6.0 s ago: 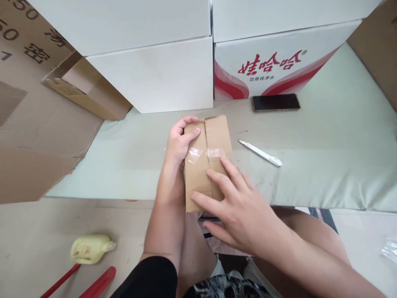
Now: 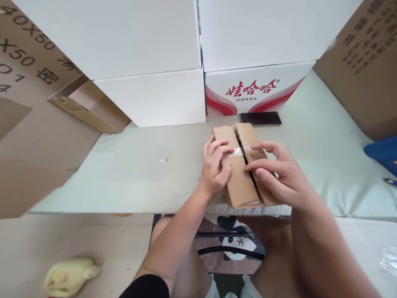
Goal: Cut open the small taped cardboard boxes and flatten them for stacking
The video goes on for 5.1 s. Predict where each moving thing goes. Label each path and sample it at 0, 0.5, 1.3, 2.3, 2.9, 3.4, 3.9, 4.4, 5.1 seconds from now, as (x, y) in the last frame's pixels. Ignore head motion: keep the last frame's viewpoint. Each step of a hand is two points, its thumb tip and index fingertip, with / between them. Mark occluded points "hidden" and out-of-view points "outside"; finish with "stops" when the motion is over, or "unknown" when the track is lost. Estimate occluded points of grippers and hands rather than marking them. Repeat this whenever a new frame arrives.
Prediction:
small taped cardboard box: (243, 166) (254, 164) (257, 166) (257, 163) (250, 163) (248, 160) (251, 157) (253, 157) (256, 157)
left hand: (230, 162)/(233, 153) (241, 168)/(245, 154) (252, 185)/(255, 167) (238, 173)/(242, 162) (232, 166)/(232, 159) (232, 164)/(231, 157) (234, 164)/(235, 156) (235, 165)/(238, 155) (237, 166)/(243, 151)
right hand: (256, 169)/(247, 169) (279, 157)/(272, 169) (283, 156)/(275, 167) (287, 154)/(280, 166) (334, 236)/(302, 218) (263, 234)/(269, 251) (244, 200)/(238, 201) (232, 203)/(233, 190) (236, 199)/(236, 193)

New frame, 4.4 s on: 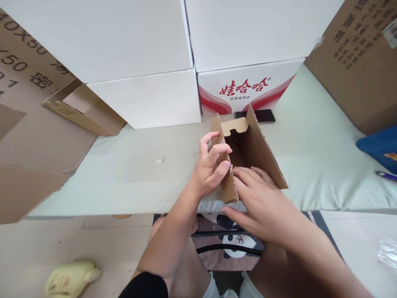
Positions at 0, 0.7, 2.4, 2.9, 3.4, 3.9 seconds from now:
small taped cardboard box: (244, 155) (247, 155) (296, 121) (292, 122) (280, 119) (261, 116)
left hand: (226, 163)/(230, 153) (229, 164)/(235, 149) (210, 163)/(207, 136) (226, 178)/(223, 151) (228, 178)/(224, 157) (212, 158)/(205, 143)
right hand: (225, 201)/(226, 188) (228, 196)/(230, 191) (354, 160)/(333, 166) (340, 157)/(319, 125) unknown

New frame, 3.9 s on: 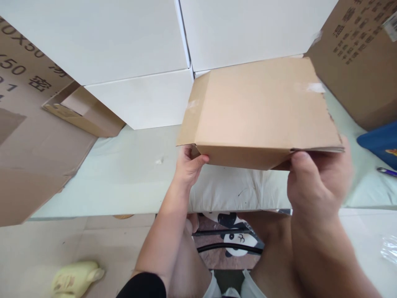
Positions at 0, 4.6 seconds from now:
small taped cardboard box: (257, 114) (228, 159)
left hand: (209, 157)/(203, 143) (160, 149)/(193, 151)

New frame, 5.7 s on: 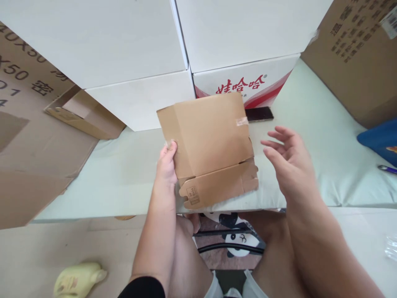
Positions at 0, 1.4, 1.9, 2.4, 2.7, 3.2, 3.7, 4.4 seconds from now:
small taped cardboard box: (210, 149) (191, 106) (208, 104) (395, 18) hidden outside (352, 52) (272, 84)
left hand: (178, 141)/(178, 140) (165, 140)/(168, 133) (179, 144)/(180, 136) (220, 145)/(215, 142) (243, 157)/(233, 158) (334, 143)/(311, 144) (310, 88)/(302, 97) (247, 142)/(225, 157)
right hand: (262, 147)/(271, 130) (233, 175)/(228, 163) (214, 179)/(206, 160) (270, 143)/(262, 126) (353, 116)/(343, 114) (313, 129)/(309, 116) (304, 129)/(301, 119) (277, 138)/(273, 131)

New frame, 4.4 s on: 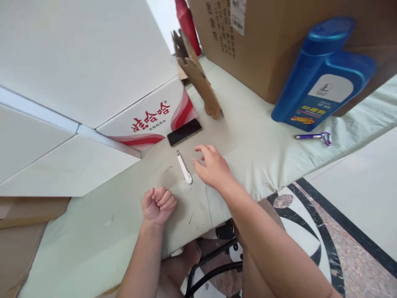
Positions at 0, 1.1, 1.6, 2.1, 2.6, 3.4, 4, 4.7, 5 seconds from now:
small cardboard box with notched flaps: (32, 211) (32, 211) (32, 211) (16, 218) (53, 213) (129, 200) (132, 200) (141, 196) (141, 197)
left hand: (156, 186)/(155, 200) (35, 272)/(45, 288) (28, 291)/outside outside unknown
right hand: (195, 160)/(194, 151) (101, 250)/(105, 248) (10, 238)/outside outside/(12, 241) unknown

